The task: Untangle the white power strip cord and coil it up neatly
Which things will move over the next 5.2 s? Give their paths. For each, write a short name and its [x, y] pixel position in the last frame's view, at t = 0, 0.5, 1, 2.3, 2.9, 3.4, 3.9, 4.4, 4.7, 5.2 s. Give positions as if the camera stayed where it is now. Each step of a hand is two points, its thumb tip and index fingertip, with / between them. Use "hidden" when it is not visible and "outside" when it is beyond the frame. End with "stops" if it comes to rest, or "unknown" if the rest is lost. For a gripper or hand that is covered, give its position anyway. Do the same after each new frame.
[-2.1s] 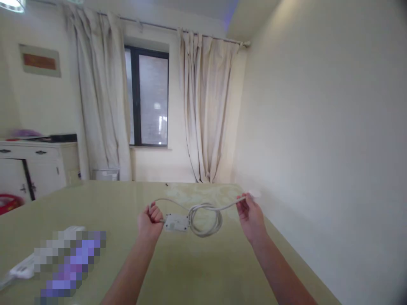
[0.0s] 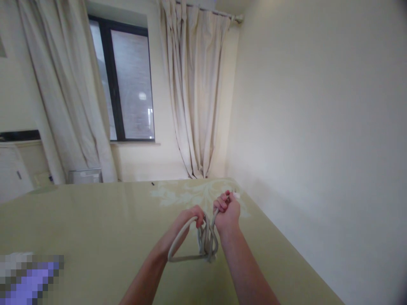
small white power strip with cord: [205, 241] [216, 264] [213, 239] [162, 269] [137, 249] [122, 256] [110, 258] [115, 248] [127, 255] [138, 252]
left hand: [198, 212]/[197, 226] [213, 238]/[214, 255] [218, 252]/[217, 243] [142, 258]/[161, 250] [159, 244]/[169, 236] [166, 252]/[166, 241] [141, 251]/[150, 248] [170, 242]/[171, 237] [172, 251]/[178, 249] [154, 244]/[152, 242]
right hand: [229, 188]/[227, 192] [225, 181]/[214, 178] [238, 180]/[226, 178] [170, 235]/[171, 233] [190, 241]/[186, 238] [191, 247]/[188, 243] [195, 242]/[192, 238] [198, 238]/[194, 232] [186, 253]/[182, 242] [203, 236]/[199, 234]

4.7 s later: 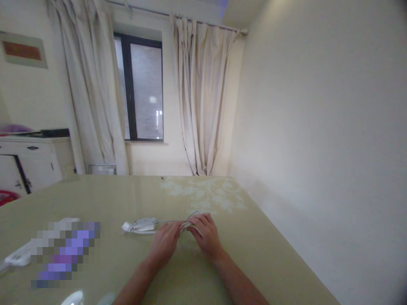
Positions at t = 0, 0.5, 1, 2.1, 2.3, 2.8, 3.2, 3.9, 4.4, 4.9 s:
small white power strip with cord: [146, 225] [154, 224] [175, 229] [200, 231] [161, 281] [143, 264] [155, 279] [146, 294] [149, 289] [160, 224]
left hand: [178, 226]/[183, 227] [164, 222]/[163, 220] [170, 218]/[170, 224] [201, 240]/[199, 233] [184, 222]/[184, 223] [149, 221]/[153, 209] [171, 225]/[175, 226] [187, 244]/[191, 232] [166, 270]/[183, 248] [182, 243]/[184, 236]
right hand: [189, 228]/[187, 220] [203, 217]/[200, 216] [202, 221]/[197, 217] [199, 232]/[195, 210] [206, 226]/[198, 208] [232, 207]/[222, 213] [226, 207]/[214, 219] [216, 215]/[212, 205] [215, 212]/[212, 214] [212, 215]/[214, 219]

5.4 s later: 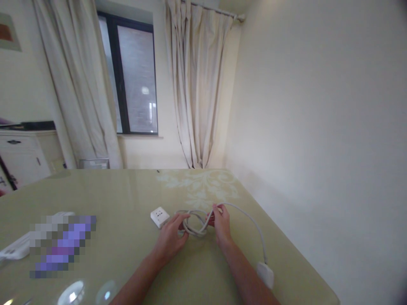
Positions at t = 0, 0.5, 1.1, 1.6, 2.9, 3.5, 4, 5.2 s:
small white power strip with cord: [160, 218] [153, 213] [146, 211] [154, 216] [149, 212] [149, 216] [151, 220] [163, 236]
left hand: [185, 230]/[191, 216] [183, 213]/[182, 210] [158, 204]/[164, 204] [169, 208]/[180, 205] [184, 215]/[189, 212] [167, 206]/[177, 205] [171, 210]/[180, 207] [158, 204]/[162, 210]
right hand: [213, 202]/[214, 209] [198, 211]/[201, 216] [215, 200]/[212, 207] unknown

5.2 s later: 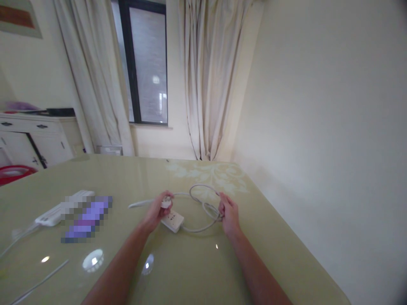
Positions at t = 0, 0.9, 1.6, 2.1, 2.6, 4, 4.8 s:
small white power strip with cord: [172, 220] [168, 218] [189, 207] [176, 205] [170, 201] [179, 193] [180, 195]
left hand: [168, 191]/[171, 197] [157, 187]/[159, 187] [158, 192]/[159, 197] [147, 195]/[143, 193] [185, 198]/[185, 195] [175, 213]/[183, 193] [167, 195]/[162, 190]
right hand: [221, 194]/[216, 194] [227, 193]/[224, 192] [249, 192]/[246, 191] [222, 194]/[218, 195] [189, 222]/[187, 210] [210, 200]/[205, 198] [211, 198]/[207, 200]

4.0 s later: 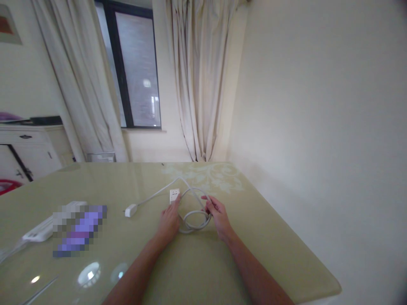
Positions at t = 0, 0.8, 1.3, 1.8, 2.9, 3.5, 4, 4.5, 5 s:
small white power strip with cord: [175, 197] [176, 198] [212, 187] [213, 188] [208, 193] [200, 192] [201, 232] [219, 241] [232, 235]
left hand: [173, 217]/[180, 196] [163, 199]/[158, 194] [141, 201]/[136, 192] [150, 198]/[153, 193] [192, 213]/[194, 212] [185, 203]/[185, 203] [183, 200]/[183, 204] [157, 194]/[161, 200] [150, 192]/[155, 196]
right hand: [206, 200]/[201, 199] [207, 199]/[204, 201] [246, 190]/[242, 194] [239, 190]/[234, 195] [216, 196]/[218, 201] [196, 209]/[193, 213] [232, 191]/[227, 195] [226, 198]/[223, 202] [223, 203]/[223, 199]

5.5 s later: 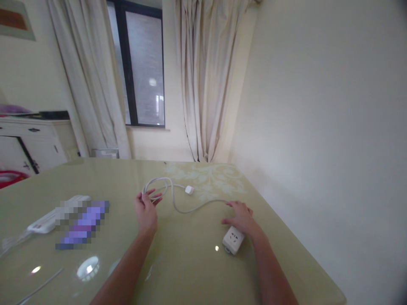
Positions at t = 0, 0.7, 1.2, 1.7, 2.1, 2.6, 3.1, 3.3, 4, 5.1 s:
small white power strip with cord: [233, 240] [232, 225] [237, 216] [234, 213] [234, 213] [234, 212] [239, 215] [270, 232] [255, 228] [203, 218]
left hand: [146, 192]/[147, 193] [146, 192]/[147, 192] [175, 199]/[177, 196] [170, 198]/[180, 199] [191, 214]/[193, 216] [180, 206]/[183, 202] [170, 196]/[170, 203] [152, 193]/[155, 198] [160, 194]/[161, 200] [199, 214]/[199, 217]
right hand: [223, 223]/[224, 205] [228, 238]/[224, 209] [203, 209]/[196, 210] [204, 213]/[199, 210] [202, 213]/[199, 215] [202, 215]/[199, 213] [197, 216]/[196, 212] [205, 212]/[201, 209] [213, 211]/[215, 214] [196, 223]/[201, 206]

